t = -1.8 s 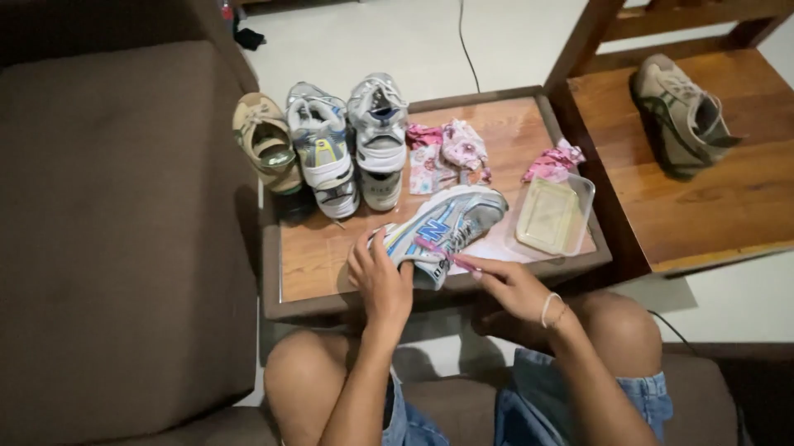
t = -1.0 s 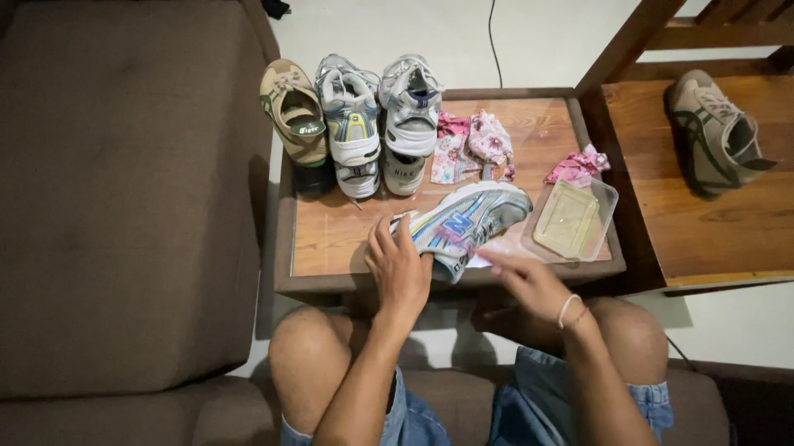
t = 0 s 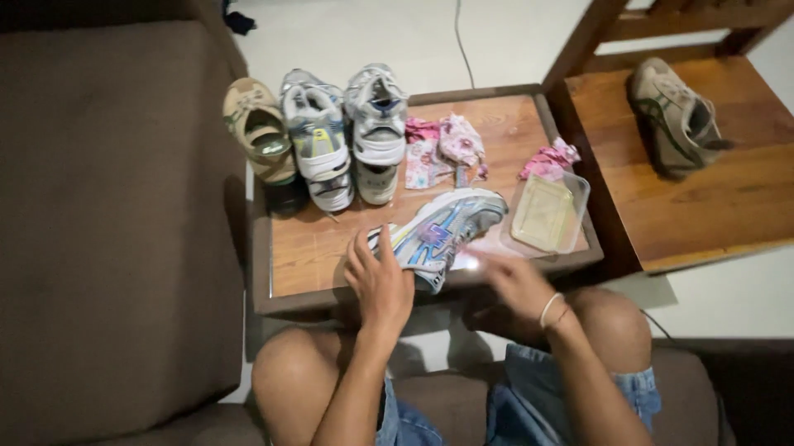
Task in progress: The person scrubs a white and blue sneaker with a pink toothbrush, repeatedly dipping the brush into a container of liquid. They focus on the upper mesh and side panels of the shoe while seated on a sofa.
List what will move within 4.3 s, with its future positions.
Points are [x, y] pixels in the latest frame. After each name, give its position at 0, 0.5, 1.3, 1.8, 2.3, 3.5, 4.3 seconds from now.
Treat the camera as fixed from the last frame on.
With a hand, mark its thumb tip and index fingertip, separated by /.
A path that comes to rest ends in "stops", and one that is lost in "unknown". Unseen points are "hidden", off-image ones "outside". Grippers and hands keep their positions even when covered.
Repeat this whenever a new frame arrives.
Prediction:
pink toothbrush: [454, 245] [564, 229] [437, 262] [456, 255] [473, 225] [487, 238] [463, 250]
right hand: [480, 266]/[463, 255] [568, 259]/[568, 231] [468, 285]/[446, 269] [481, 283]/[465, 278] [496, 255]/[482, 234] [505, 266]/[492, 246] [488, 273]/[472, 253]

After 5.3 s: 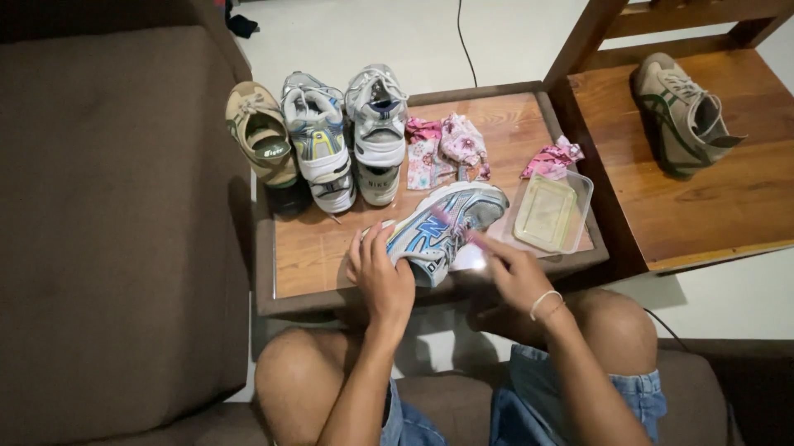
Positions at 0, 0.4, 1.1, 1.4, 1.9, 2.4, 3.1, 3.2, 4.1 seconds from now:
pink toothbrush: [460, 229] [446, 247] [448, 252] [457, 258] [466, 232] [456, 244] [461, 242] [432, 278] [453, 257]
left hand: [397, 268]/[393, 232] [397, 268]/[384, 227] [415, 281]/[376, 229] [413, 277]/[364, 231] stops
right hand: [481, 260]/[464, 237] [474, 269]/[457, 251] [477, 272]/[456, 254] [482, 276]/[460, 260] [493, 260]/[476, 238] [483, 269]/[464, 251] [490, 271]/[474, 253] [467, 291]/[447, 274] [474, 276]/[458, 263]

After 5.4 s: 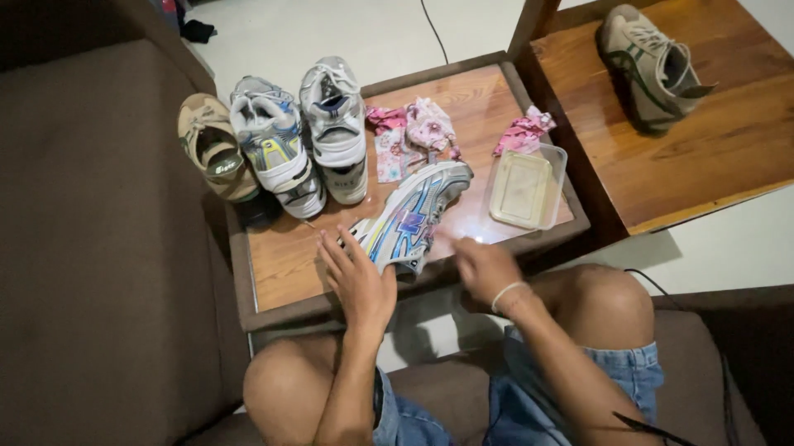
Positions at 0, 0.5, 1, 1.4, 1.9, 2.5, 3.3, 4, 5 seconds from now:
white and blue sneaker: [412, 217] [415, 218] [411, 229] [415, 228] [416, 230] [402, 222] [393, 231] [400, 241] [405, 242]
pink toothbrush: [435, 234] [408, 269] [456, 214] [507, 197] [540, 206] [474, 210] [418, 249] [449, 229] [429, 262]
left hand: [389, 269]/[339, 229] [389, 269]/[341, 230] [375, 262]/[357, 231] [373, 264]/[372, 232] [376, 256]/[363, 224] [401, 271]/[374, 253] [370, 244]/[362, 258] [387, 255]/[370, 265] [353, 240]/[358, 263]
right hand: [456, 257]/[448, 250] [441, 283]/[419, 270] [482, 245]/[465, 217] [522, 232]/[511, 206] [546, 242]/[542, 215] [488, 252]/[477, 220] [448, 280]/[429, 256] [476, 264]/[459, 233] [458, 295]/[440, 276]

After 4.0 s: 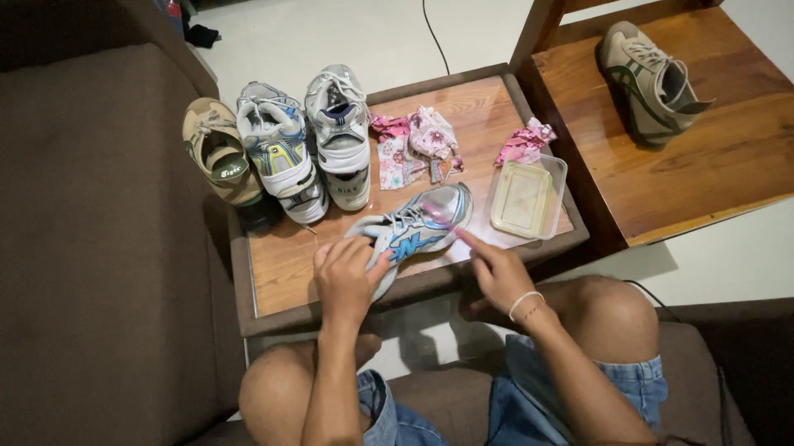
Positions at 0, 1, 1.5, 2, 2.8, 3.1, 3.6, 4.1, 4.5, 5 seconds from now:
pink toothbrush: [452, 227] [431, 259] [464, 247] [535, 205] [453, 243] [414, 254] [397, 272] [443, 247] [429, 258] [469, 228]
left hand: [391, 251]/[373, 260] [357, 235]/[362, 259] [354, 236]/[360, 261] [371, 236]/[376, 265] [323, 238]/[362, 250] [310, 242]/[351, 249] [302, 246]/[345, 246] [315, 241]/[349, 244] [319, 241]/[348, 244] [325, 241]/[351, 245]
right hand: [478, 262]/[461, 231] [459, 292]/[442, 273] [489, 265]/[478, 250] [545, 250]/[541, 213] [469, 272]/[459, 262] [445, 282]/[425, 264] [436, 293]/[412, 277] [466, 275]/[453, 266] [460, 291]/[443, 279] [485, 262]/[478, 255]

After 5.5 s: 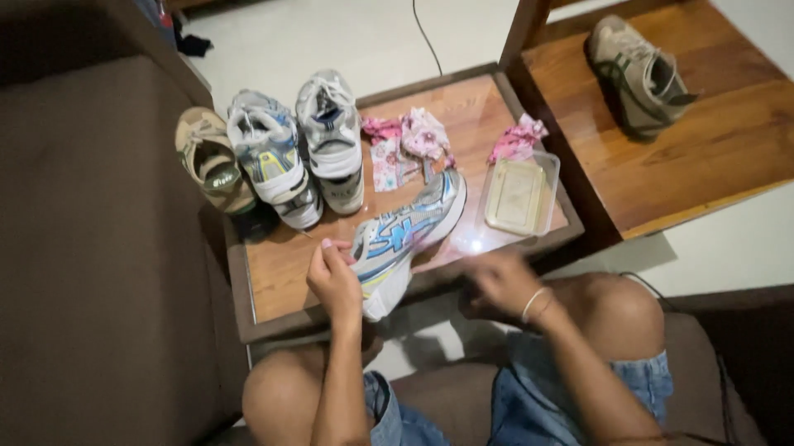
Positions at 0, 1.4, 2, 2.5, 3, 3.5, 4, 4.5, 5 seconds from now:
white and blue sneaker: [402, 238] [384, 238] [385, 254] [384, 245] [385, 234] [389, 239] [385, 237] [378, 242] [381, 244]
pink toothbrush: [444, 251] [437, 237] [459, 220] [444, 229] [433, 226] [415, 250] [424, 238] [378, 275] [369, 287]
left hand: [325, 243]/[348, 249] [354, 262]/[347, 294] [317, 246]/[323, 278] [313, 235]/[327, 262] [317, 239]/[330, 268] [322, 237]/[336, 260] [308, 239]/[332, 250] [282, 254]/[315, 241] [277, 258]/[305, 235]
right hand: [477, 274]/[462, 262] [458, 268]/[442, 241] [484, 258]/[469, 230] [474, 257]/[458, 237] [456, 260]/[443, 241] [437, 277]/[418, 259] [443, 270]/[431, 254] [410, 293]/[387, 280] [407, 303]/[380, 294]

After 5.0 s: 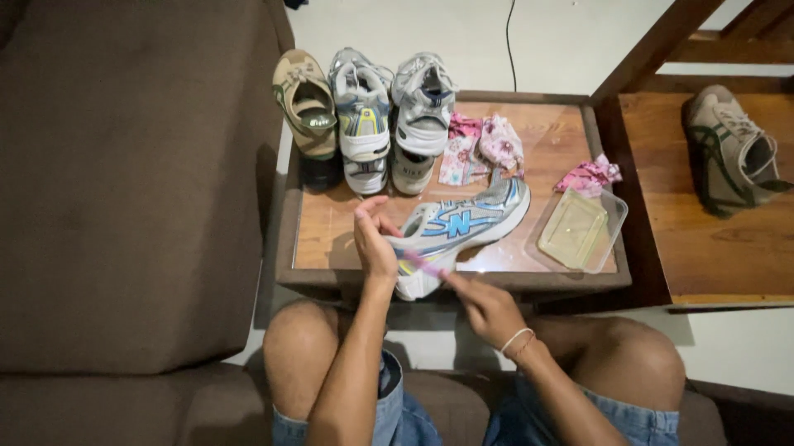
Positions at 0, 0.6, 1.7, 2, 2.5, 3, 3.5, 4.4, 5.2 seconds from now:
white and blue sneaker: [457, 229] [459, 231] [465, 229] [466, 228] [470, 231] [469, 234] [472, 234] [447, 234] [447, 237]
pink toothbrush: [429, 268] [480, 250] [520, 230] [530, 229] [501, 240] [527, 226] [518, 245] [519, 235] [521, 233]
left hand: [357, 211]/[385, 199] [392, 208]/[400, 205] [409, 212]/[417, 213] [408, 211]/[416, 214] [414, 214]/[424, 218] [414, 218]/[422, 221] [411, 222]/[422, 226] [402, 237]/[403, 220] [398, 238]/[412, 216]
right hand: [461, 294]/[441, 277] [497, 288]/[486, 275] [536, 268]/[529, 243] [539, 261]/[533, 244] [521, 278]/[510, 252] [543, 261]/[537, 234] [535, 270]/[523, 250] [525, 276]/[526, 241] [523, 274]/[525, 239]

